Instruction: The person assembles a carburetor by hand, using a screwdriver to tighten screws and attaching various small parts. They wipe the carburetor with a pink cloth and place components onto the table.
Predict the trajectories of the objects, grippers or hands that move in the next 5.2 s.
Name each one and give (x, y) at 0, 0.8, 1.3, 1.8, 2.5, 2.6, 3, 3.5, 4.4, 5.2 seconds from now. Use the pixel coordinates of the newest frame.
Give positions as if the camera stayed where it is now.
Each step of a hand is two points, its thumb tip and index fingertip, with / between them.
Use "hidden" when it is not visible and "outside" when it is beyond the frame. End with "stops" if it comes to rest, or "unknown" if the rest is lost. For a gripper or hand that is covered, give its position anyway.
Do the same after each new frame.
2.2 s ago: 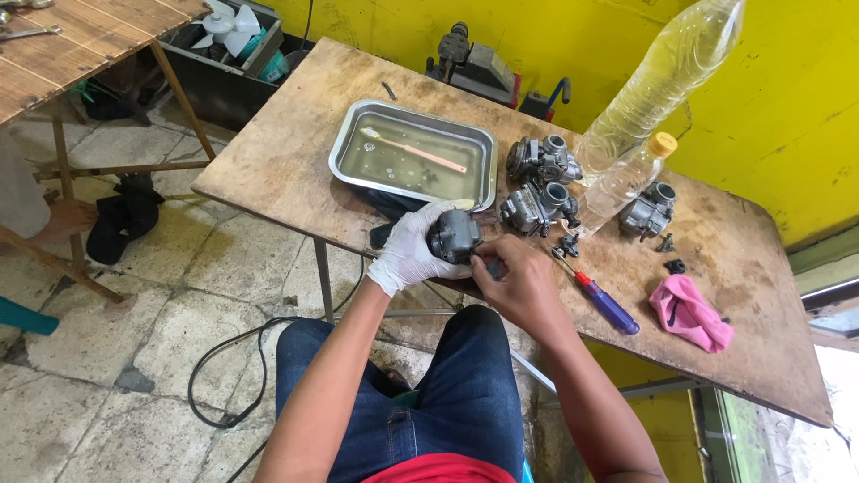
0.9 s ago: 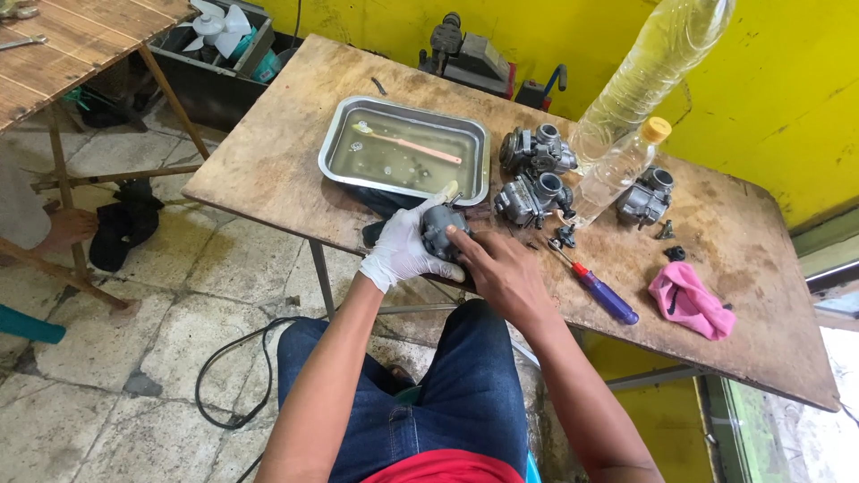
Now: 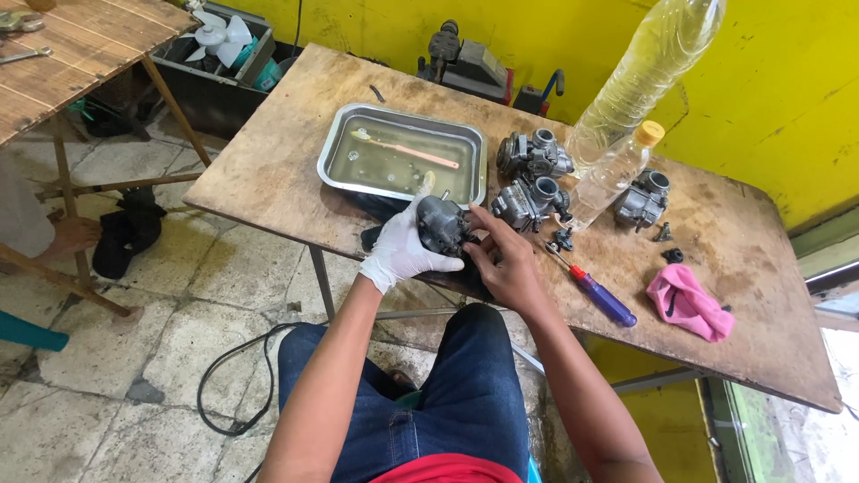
grey metal carburetor: (442, 227) (441, 226) (440, 228) (444, 231) (446, 236) (447, 236) (447, 237) stops
left hand: (466, 266)/(440, 184) (471, 268)/(446, 212) (471, 268)/(451, 203) (467, 273)/(452, 214) (473, 276)/(460, 196) (472, 277)/(459, 195) (468, 275)/(461, 194) (467, 277)/(462, 194) (473, 283)/(464, 196) (467, 254)/(460, 189)
right hand: (466, 246)/(472, 204) (462, 224)/(461, 210) (461, 231)/(462, 220) (466, 235)/(466, 231) (469, 242)/(469, 238) (469, 243)/(470, 236) (472, 247)/(471, 243) (470, 247)/(472, 243) (469, 246)/(470, 245) (472, 254)/(473, 248)

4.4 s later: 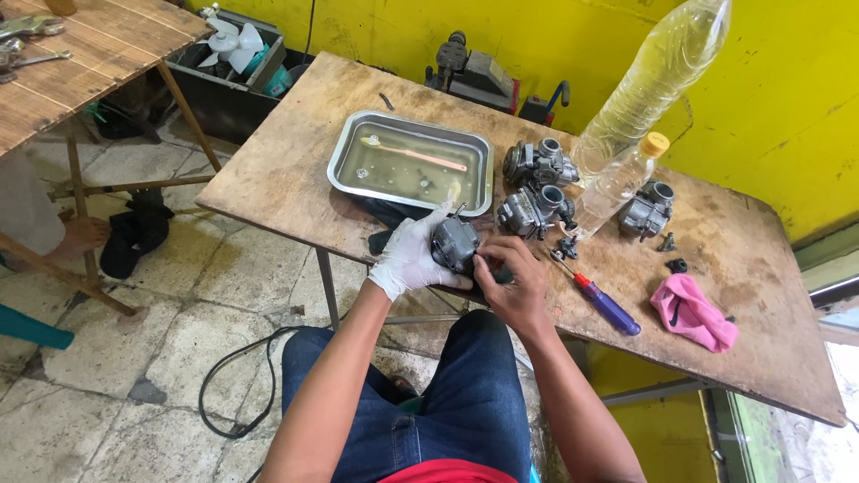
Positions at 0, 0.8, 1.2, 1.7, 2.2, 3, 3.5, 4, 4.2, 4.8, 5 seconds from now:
left hand: (478, 289)/(470, 203) (472, 260)/(466, 196) stops
right hand: (475, 253)/(476, 252) (477, 260)/(478, 254) (477, 265)/(481, 258) (478, 261)/(477, 259) (477, 262)/(477, 259) (477, 263)/(479, 256) (477, 264)/(478, 259) (531, 254)/(526, 243) (534, 255)/(534, 244) (589, 268)/(583, 256) (552, 268)/(548, 258)

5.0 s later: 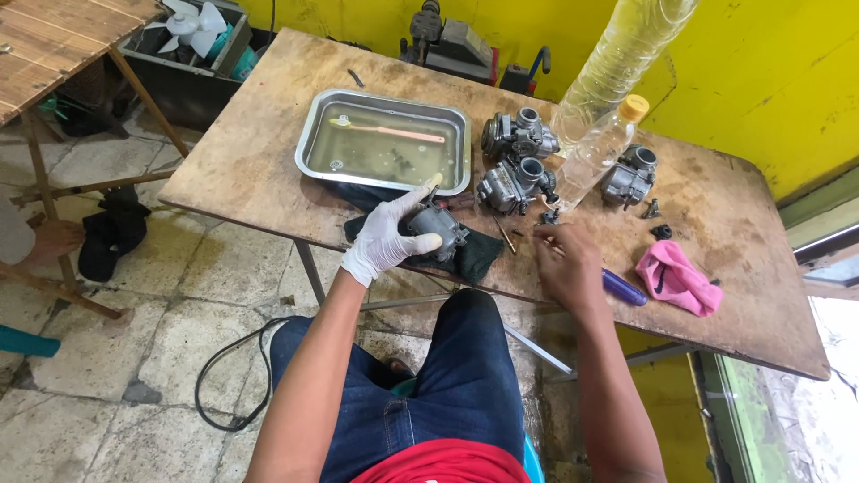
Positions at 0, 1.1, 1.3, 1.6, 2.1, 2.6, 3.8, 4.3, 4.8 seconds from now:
right hand: (536, 241)/(531, 232) (535, 263)/(527, 258) (542, 262)/(528, 257) (525, 248)/(527, 243) (531, 242)/(530, 236) (461, 166)/(453, 156) (420, 184)/(414, 179) (437, 182)/(424, 184) (438, 177)/(421, 180)

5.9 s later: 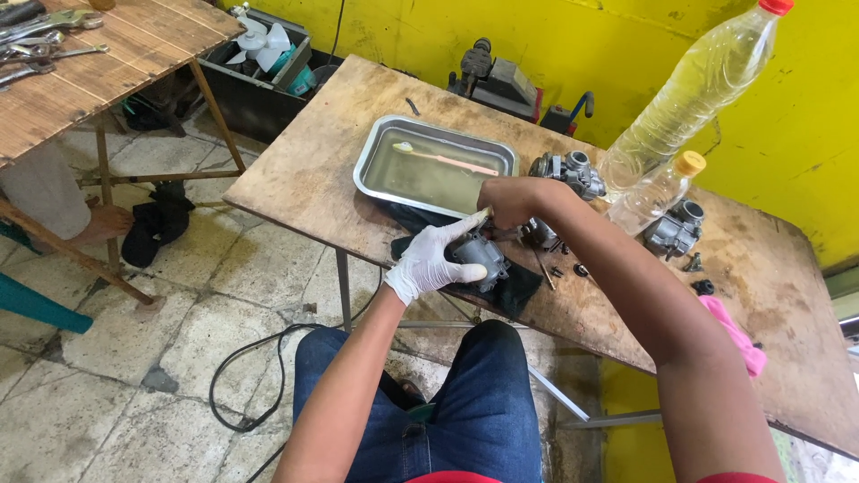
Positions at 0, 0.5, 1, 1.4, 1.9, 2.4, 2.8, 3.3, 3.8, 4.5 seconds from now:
right hand: (503, 216)/(474, 218) (505, 221)/(484, 216) (507, 215)/(493, 216) (501, 215)/(491, 217) (498, 220)/(495, 217) (502, 215)/(495, 215) (499, 215)/(494, 219) (503, 213)/(489, 214) (496, 216)/(485, 211) (573, 277)/(562, 269)

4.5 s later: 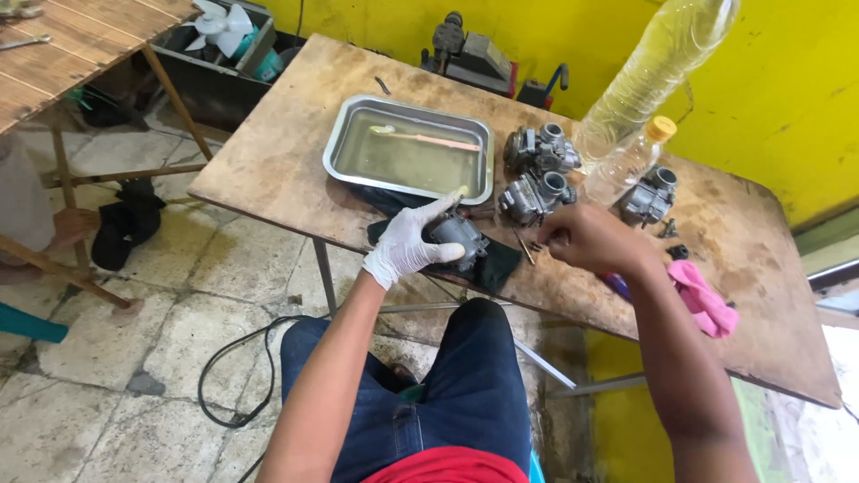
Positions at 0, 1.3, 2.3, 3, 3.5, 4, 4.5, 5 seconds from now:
screwdriver with blue and red handle: (613, 282) (613, 282) (613, 282) (619, 270) (627, 273) (649, 284) stops
right hand: (550, 249)/(539, 243) (580, 280)/(565, 262) (575, 270)/(567, 257) (603, 265)/(597, 255) (605, 277)/(600, 265) (584, 263)/(582, 256) (574, 257)/(567, 255) (566, 257)/(565, 254)

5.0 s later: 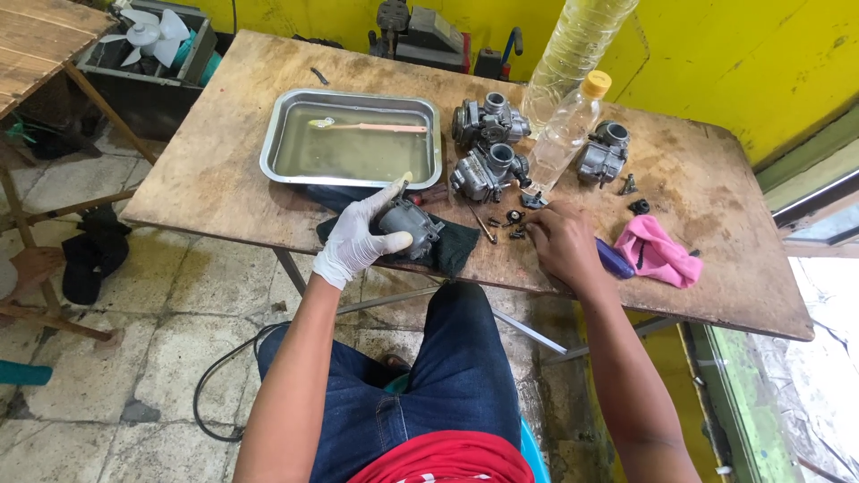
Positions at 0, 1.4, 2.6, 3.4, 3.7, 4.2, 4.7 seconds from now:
small dark screw: (494, 221) (494, 221) (494, 221) (489, 220) (496, 218) (481, 231) (436, 233)
right hand: (527, 228)/(526, 225) (524, 235)/(525, 230) (545, 230)/(538, 223) (494, 231)/(494, 226) (498, 224)/(494, 217) (486, 234)/(480, 227) (439, 236)/(434, 234)

